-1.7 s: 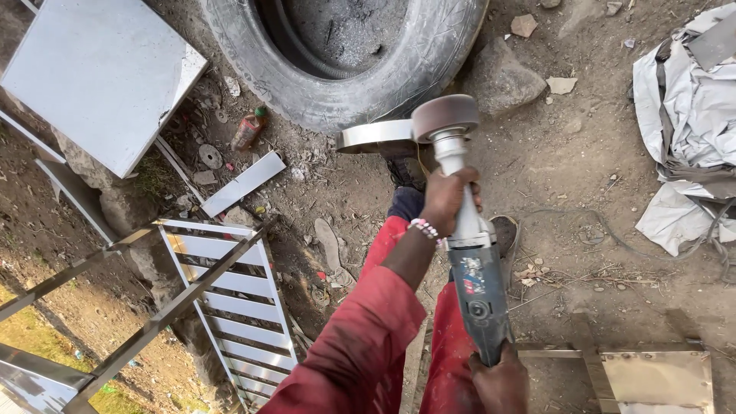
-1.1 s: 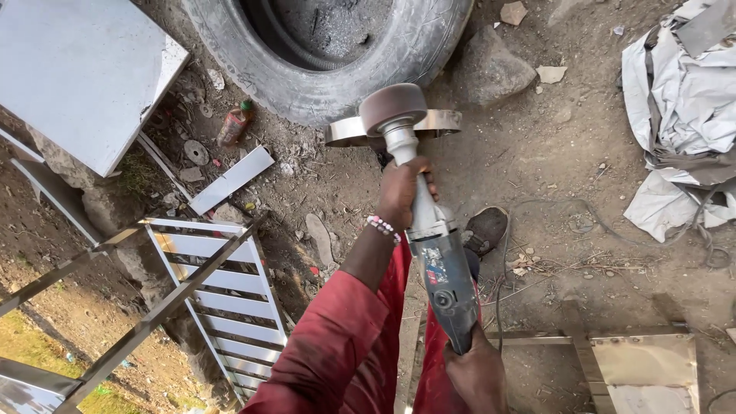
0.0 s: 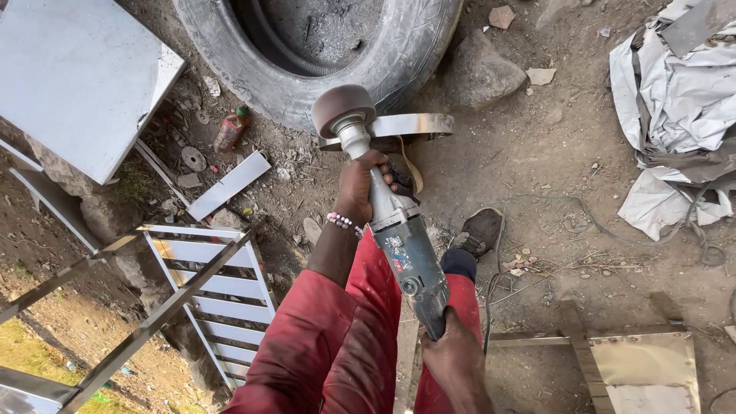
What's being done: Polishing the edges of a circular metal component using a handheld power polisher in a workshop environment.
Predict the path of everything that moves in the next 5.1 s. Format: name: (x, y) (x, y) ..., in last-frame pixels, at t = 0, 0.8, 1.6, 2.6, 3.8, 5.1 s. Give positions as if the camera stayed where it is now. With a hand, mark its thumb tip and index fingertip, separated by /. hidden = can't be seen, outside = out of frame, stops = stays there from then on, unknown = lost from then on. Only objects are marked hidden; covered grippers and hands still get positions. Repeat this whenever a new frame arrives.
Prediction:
handheld power polisher: (392, 216) (462, 220) (470, 228) (463, 227) (414, 240) (419, 228)
left hand: (388, 160)/(383, 161) (476, 168)/(465, 163) (483, 176)/(477, 176) (470, 174)/(463, 173) (388, 203)/(387, 205) (386, 183)/(378, 184)
right hand: (425, 334)/(434, 322) (454, 334)/(464, 324) (462, 336)/(473, 329) (467, 339)/(478, 331) (475, 167)/(501, 130) (496, 330)/(518, 308)

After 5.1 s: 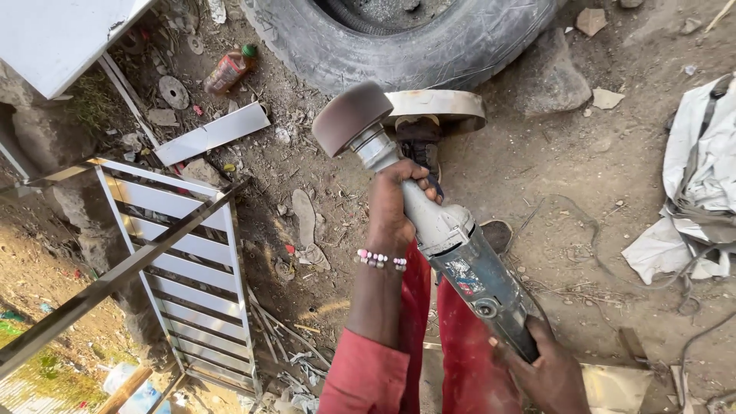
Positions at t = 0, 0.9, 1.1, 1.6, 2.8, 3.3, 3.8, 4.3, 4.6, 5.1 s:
handheld power polisher: (442, 230) (442, 213) (409, 206) (465, 203) (416, 201) (448, 218) (380, 217) (464, 212) (437, 211) (471, 211)
left hand: (426, 176)/(417, 175) (457, 147)/(452, 149) (418, 143)/(415, 143) (484, 136)/(476, 138) (431, 139)/(426, 138) (465, 154)/(455, 152) (380, 158)/(372, 158) (480, 151)/(470, 147) (450, 151)/(441, 151) (489, 151)/(477, 148)
right hand: (495, 349)/(518, 328) (445, 353)/(451, 341) (422, 342)/(434, 332) (451, 349)/(465, 332) (418, 344)/(431, 331) (435, 352)/(445, 335) (410, 336)/(422, 326) (449, 348)/(465, 323) (445, 344)/(454, 327) (459, 348)/(472, 324)

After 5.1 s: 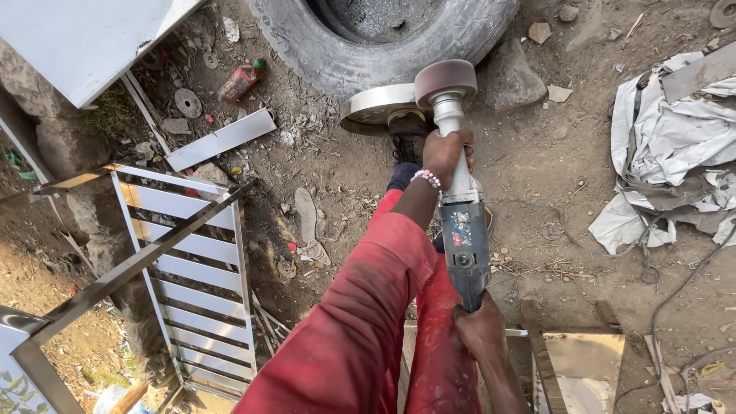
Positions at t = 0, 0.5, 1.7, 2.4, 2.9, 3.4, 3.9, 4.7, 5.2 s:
handheld power polisher: (460, 192) (418, 188) (481, 189) (469, 187) (450, 193) (477, 196) (419, 189) (443, 194) (445, 182)
left hand: (472, 141)/(462, 139) (425, 138)/(417, 139) (495, 140)/(488, 139) (480, 136)/(470, 133) (458, 142)/(446, 140) (491, 149)/(486, 151) (421, 142)/(415, 145) (454, 142)/(444, 139) (453, 130)/(445, 129)
right hand: (455, 311)/(465, 293) (436, 303)/(444, 289) (471, 302)/(474, 291) (468, 303)/(472, 287) (469, 306)/(472, 290) (476, 306)/(481, 293) (450, 301)/(453, 284) (448, 313)/(456, 297) (454, 307)/(460, 292)

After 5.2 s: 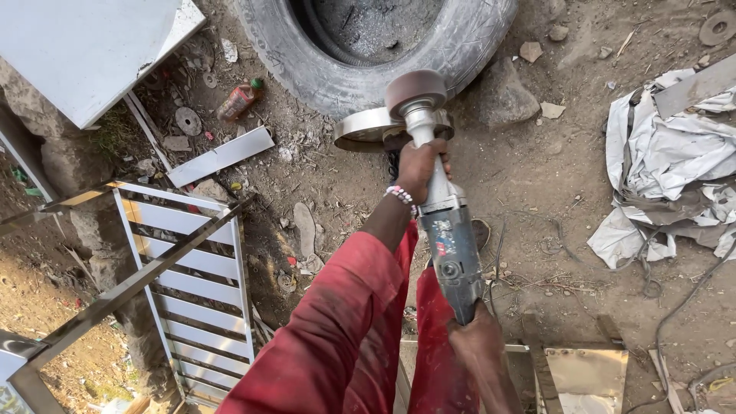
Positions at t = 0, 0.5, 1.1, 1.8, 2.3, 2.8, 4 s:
handheld power polisher: (442, 200) (446, 200) (403, 195) (465, 201) (426, 203) (473, 206) (411, 238)
left hand: (448, 149)/(441, 148) (454, 146)/(443, 143) (409, 146)/(402, 146) (477, 142)/(464, 143) (432, 149)/(422, 147) (487, 160)/(480, 161) (384, 197)/(382, 200)
right hand: (453, 325)/(459, 309) (454, 325)/(463, 309) (428, 320)/(435, 304) (463, 325)/(471, 309) (439, 324)/(446, 312) (460, 322)/(464, 312) (473, 163)/(498, 134)

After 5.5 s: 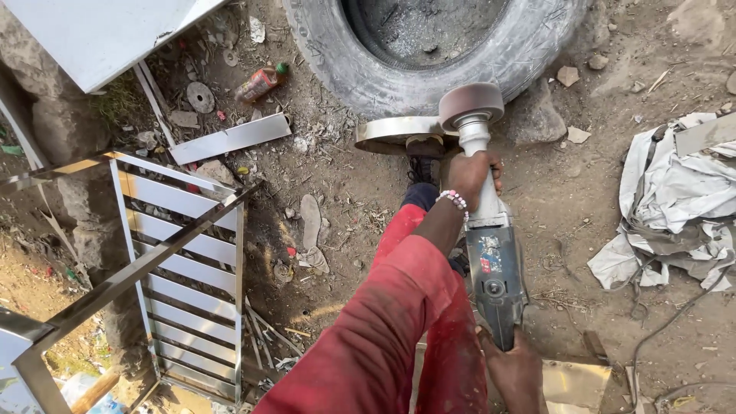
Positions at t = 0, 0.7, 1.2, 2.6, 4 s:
handheld power polisher: (486, 219) (423, 204) (452, 215) (440, 226) (423, 212)
left hand: (498, 165)/(493, 164) (424, 153)/(424, 154) (460, 164)/(457, 165) (441, 175)/(433, 173) (430, 161)/(424, 160)
right hand: (478, 328)/(501, 328) (442, 321)/(458, 309) (460, 333)/(475, 330) (458, 342)/(474, 331) (443, 335)/(452, 324)

